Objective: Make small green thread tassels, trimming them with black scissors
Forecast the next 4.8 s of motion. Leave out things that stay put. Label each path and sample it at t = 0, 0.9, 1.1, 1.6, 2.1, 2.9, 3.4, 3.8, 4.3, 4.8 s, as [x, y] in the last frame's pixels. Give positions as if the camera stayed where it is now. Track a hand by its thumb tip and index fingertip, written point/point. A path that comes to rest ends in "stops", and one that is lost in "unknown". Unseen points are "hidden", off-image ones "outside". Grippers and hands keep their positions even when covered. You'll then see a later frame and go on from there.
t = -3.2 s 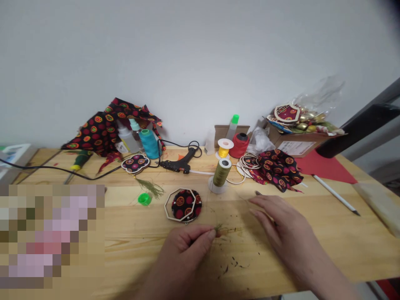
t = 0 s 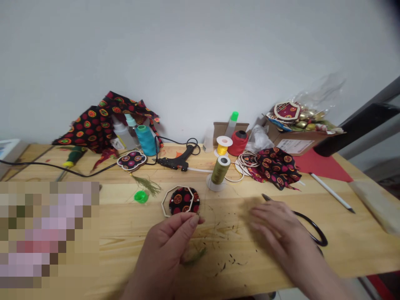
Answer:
green thread tassel: [196, 253] [203, 227] [203, 226] [223, 234] [220, 227] [216, 218] [223, 229] [222, 233] [218, 234] [223, 226]
left hand: [197, 215]/[201, 222] [209, 207]/[217, 209] [207, 207]/[214, 209] [221, 236]/[231, 246] [224, 243]/[236, 259] [217, 217]/[219, 237] [224, 229]/[218, 258] [227, 234]/[222, 265] [220, 219]/[228, 234] [226, 226]/[225, 248]
right hand: [257, 223]/[250, 217] [225, 223]/[222, 235] [221, 228]/[217, 239] [224, 216]/[220, 221] [218, 224]/[223, 231] [218, 221]/[222, 224] [221, 238]/[216, 222] [222, 239]/[221, 234] [224, 218]/[228, 229] [223, 214]/[224, 227]

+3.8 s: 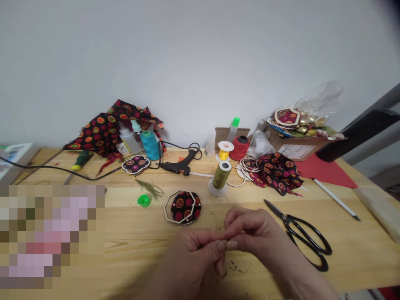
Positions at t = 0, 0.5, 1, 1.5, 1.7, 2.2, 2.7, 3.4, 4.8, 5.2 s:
green thread tassel: [224, 238] [219, 239] [224, 231] [221, 227] [221, 226] [221, 229] [222, 229] [219, 221] stops
left hand: [229, 240]/[224, 271] [222, 224]/[230, 239] [227, 231]/[226, 254] [223, 226]/[224, 245] [224, 228]/[223, 250] [222, 227]/[218, 256] [220, 228]/[220, 250] [219, 224]/[215, 248] stops
right hand: [224, 244]/[222, 239] [225, 223]/[230, 234] [224, 219]/[225, 232] [220, 235]/[218, 225] [219, 234]/[217, 226] [222, 226]/[223, 234] [224, 224]/[226, 234] [225, 223]/[226, 224] [231, 221]/[231, 225] [228, 222]/[228, 221]

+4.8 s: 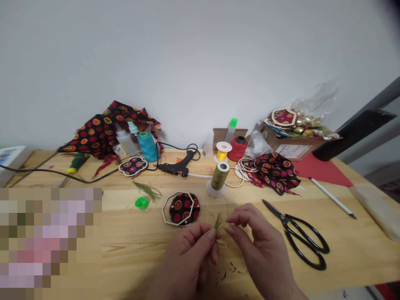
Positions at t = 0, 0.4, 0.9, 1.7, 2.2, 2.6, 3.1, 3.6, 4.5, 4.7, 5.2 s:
green thread tassel: [218, 223] [219, 224] [220, 225] [220, 226] [221, 227] [222, 230] [223, 230] [235, 226] [225, 225] [223, 228] [219, 220]
left hand: [218, 227]/[214, 251] [218, 225]/[215, 250] [221, 227]/[217, 250] [219, 227]/[216, 251] [220, 230]/[217, 253] [223, 231]/[221, 255] [225, 228]/[229, 250] [223, 239]/[229, 256] [230, 232]/[237, 245] [231, 231]/[234, 257] [220, 228]/[227, 242]
right hand: [230, 222]/[230, 226] [227, 223]/[227, 222] [225, 226]/[223, 222] [217, 236]/[216, 240] [218, 236]/[213, 235] [219, 232]/[225, 243] [224, 220]/[233, 235] [243, 204]/[247, 214] [221, 224]/[222, 233] [221, 226]/[221, 231] [222, 222]/[216, 205]

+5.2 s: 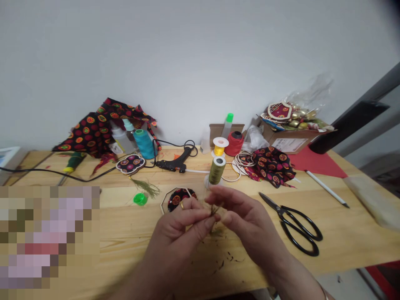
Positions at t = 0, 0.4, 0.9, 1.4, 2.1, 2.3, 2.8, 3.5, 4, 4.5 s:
green thread tassel: [214, 212] [206, 209] [195, 217] [193, 214] [202, 218] [203, 222] [212, 219] [205, 216] [200, 215] [197, 215]
left hand: [215, 219]/[221, 232] [210, 213]/[216, 219] [184, 206]/[183, 211] [167, 211]/[168, 216] [142, 207]/[140, 197] [184, 214]/[199, 200] [203, 230]/[216, 212] [198, 224]/[210, 221] [200, 215]/[205, 219] [199, 213]/[204, 219]
right hand: [216, 213]/[210, 198] [205, 225]/[200, 232] [214, 220]/[211, 225] [223, 208]/[221, 212] [221, 208]/[219, 218] [216, 214]/[213, 227] [212, 219]/[207, 233] [215, 218]/[205, 218] [214, 181]/[209, 185] [234, 136]/[227, 138]

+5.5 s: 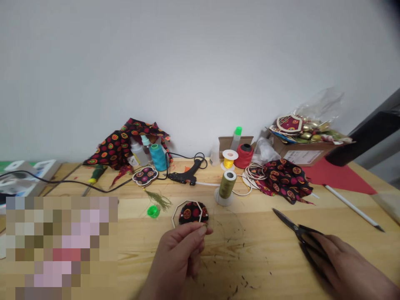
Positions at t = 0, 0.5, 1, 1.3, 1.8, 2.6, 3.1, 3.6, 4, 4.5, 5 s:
black scissors: [304, 239] [284, 264] [244, 273] [243, 271] [244, 271] [282, 260] [302, 254] [296, 287] [305, 238] stops
green thread tassel: [207, 227] [211, 232] [216, 244] [219, 249] [220, 248] [194, 265] [198, 265] [204, 265] [204, 268] [203, 272] [203, 262]
left hand: [208, 226]/[210, 230] [212, 229]/[215, 235] [216, 242]/[219, 251] [220, 247]/[224, 259] [220, 247]/[224, 259] [199, 227]/[200, 229] [204, 230]/[205, 231] [209, 234]/[209, 234] stops
right hand: [317, 251]/[305, 235] [284, 287]/[276, 270] outside/[240, 299] outside outside unknown

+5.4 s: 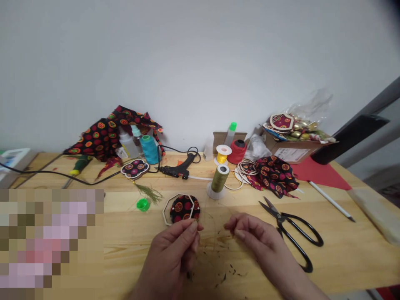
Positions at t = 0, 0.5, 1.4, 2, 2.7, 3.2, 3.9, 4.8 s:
green thread tassel: [193, 254] [199, 241] [201, 241] [202, 239] [218, 253] [216, 246] [214, 237] [211, 234]
left hand: [202, 223]/[201, 227] [202, 221]/[209, 224] [205, 221]/[211, 222] [207, 225]/[212, 229] [220, 247]/[220, 269] [219, 243]/[222, 267] [209, 230]/[223, 236] [213, 237]/[217, 266]
right hand: [235, 228]/[237, 238] [205, 234]/[207, 246] [200, 236]/[206, 249] [215, 228]/[212, 227] [217, 256]/[211, 244] [214, 240]/[218, 245] [215, 222]/[221, 235] [211, 231]/[215, 238]

